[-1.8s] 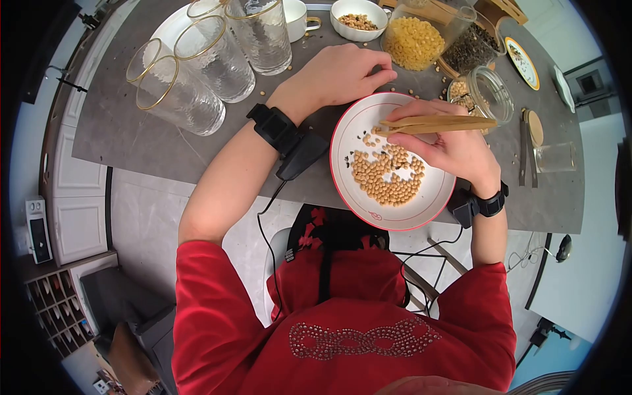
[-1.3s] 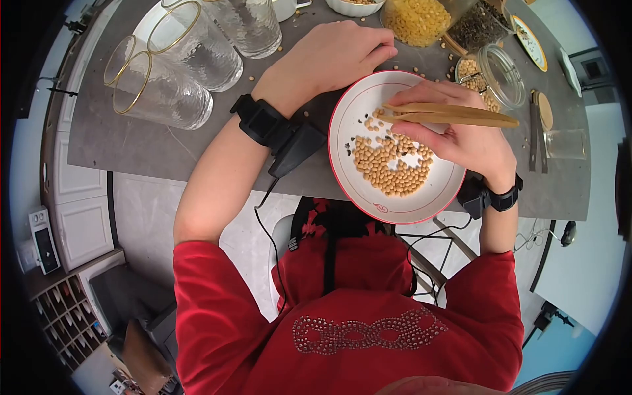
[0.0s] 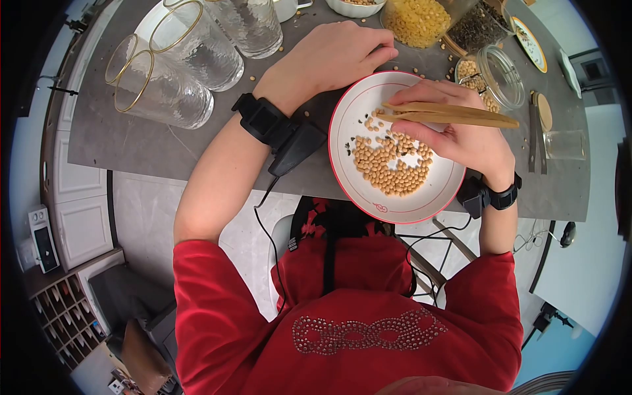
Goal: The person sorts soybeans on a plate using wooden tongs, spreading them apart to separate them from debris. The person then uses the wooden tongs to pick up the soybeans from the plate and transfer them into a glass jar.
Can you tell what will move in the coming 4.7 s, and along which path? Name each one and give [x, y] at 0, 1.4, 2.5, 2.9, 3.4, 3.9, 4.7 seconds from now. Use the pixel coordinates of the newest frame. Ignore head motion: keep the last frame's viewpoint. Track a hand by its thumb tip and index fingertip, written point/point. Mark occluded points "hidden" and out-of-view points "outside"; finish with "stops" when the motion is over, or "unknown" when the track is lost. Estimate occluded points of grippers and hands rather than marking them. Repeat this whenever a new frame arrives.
wooden tongs: [447, 114] [442, 135] [444, 127] [444, 127] [444, 128] [442, 129] [435, 128]
right hand: [400, 132]/[403, 112] [399, 131]/[400, 104] [398, 123]/[400, 99] stops

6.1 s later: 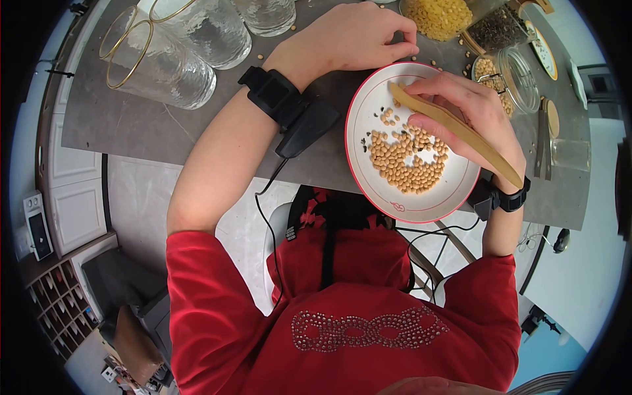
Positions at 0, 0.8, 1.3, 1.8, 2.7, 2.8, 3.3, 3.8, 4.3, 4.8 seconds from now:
left hand: [416, 51]/[403, 46] [420, 67]/[404, 52] [427, 58]/[401, 49] [427, 57]/[403, 49] [437, 57]/[405, 59] [441, 62]/[407, 62] [435, 58]/[403, 60] [433, 63]/[399, 58] [431, 62]/[402, 59] [436, 58]/[406, 59]

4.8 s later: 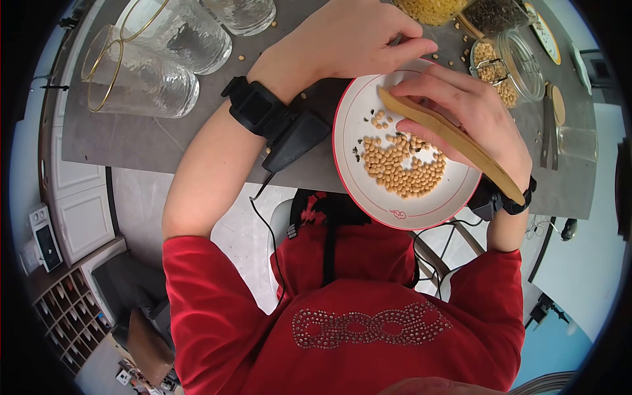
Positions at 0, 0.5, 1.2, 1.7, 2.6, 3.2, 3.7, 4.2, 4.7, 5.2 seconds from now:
wooden tongs: [454, 136] [455, 136] [452, 139] [432, 165] [452, 130] stops
left hand: [428, 44]/[396, 47] [426, 43]/[393, 45] [429, 49]/[401, 50] [425, 61]/[390, 60] [420, 36]/[390, 35] [418, 33]/[388, 32] [422, 34]/[392, 32] [416, 32]/[386, 35] [416, 31]/[387, 34] [415, 33]/[380, 32]
right hand: [407, 127]/[407, 94] [408, 127]/[407, 95] [408, 129]/[408, 97] [398, 159]/[391, 122] [404, 122]/[405, 94] [402, 120]/[405, 92] [403, 120]/[404, 92] [404, 125]/[406, 94] [405, 124]/[404, 93] [402, 118]/[404, 92]

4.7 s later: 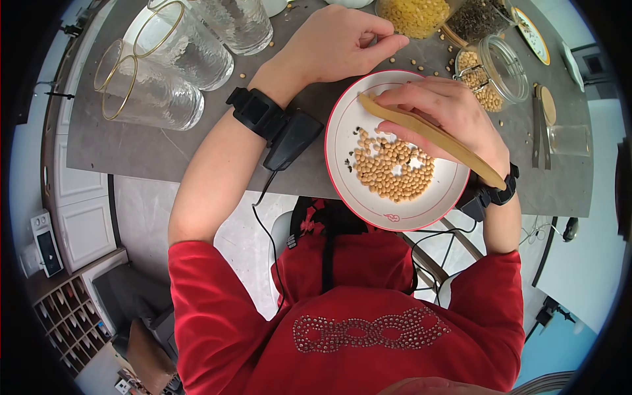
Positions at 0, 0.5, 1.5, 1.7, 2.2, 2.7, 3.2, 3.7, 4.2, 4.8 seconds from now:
wooden tongs: [434, 134] [435, 134] [433, 151] [429, 156] [431, 147] [433, 144] [433, 144] [433, 145] [433, 148] [431, 155]
left hand: [399, 46]/[373, 50] [399, 48]/[367, 49] [405, 53]/[381, 55] [402, 55]/[378, 58] [401, 49]/[378, 52] [400, 48]/[375, 52] [400, 47]/[375, 51] [402, 48]/[376, 52] [385, 35]/[367, 42] [394, 45]/[372, 51]
right hand: [391, 133]/[389, 104] [387, 127]/[388, 103] [392, 142]/[390, 112] [396, 147]/[393, 115] [392, 138]/[392, 109] [389, 136]/[388, 107] [389, 135]/[389, 107] [390, 136]/[388, 106] [392, 141]/[390, 109] [395, 147]/[391, 113]

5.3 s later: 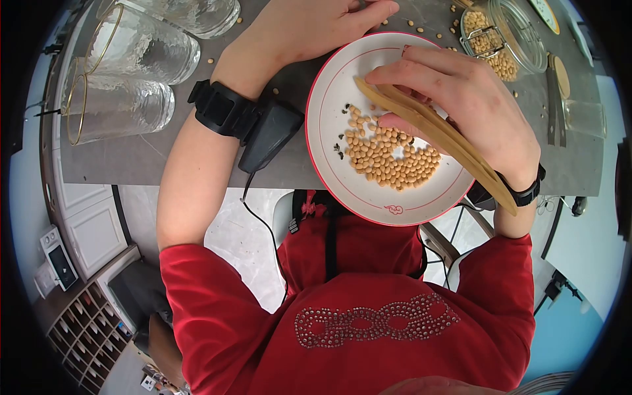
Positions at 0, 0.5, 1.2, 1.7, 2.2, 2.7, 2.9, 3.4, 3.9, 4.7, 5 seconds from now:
wooden tongs: [439, 134] [439, 135] [440, 134] [440, 134] [439, 137] [435, 146] [436, 148] [435, 142] stops
right hand: [393, 124]/[388, 83] [394, 125]/[387, 84] [393, 125]/[388, 84] [392, 124]/[387, 83] [395, 127]/[388, 85] [396, 138]/[386, 86] [397, 137]/[388, 87] [396, 130]/[386, 84] stops

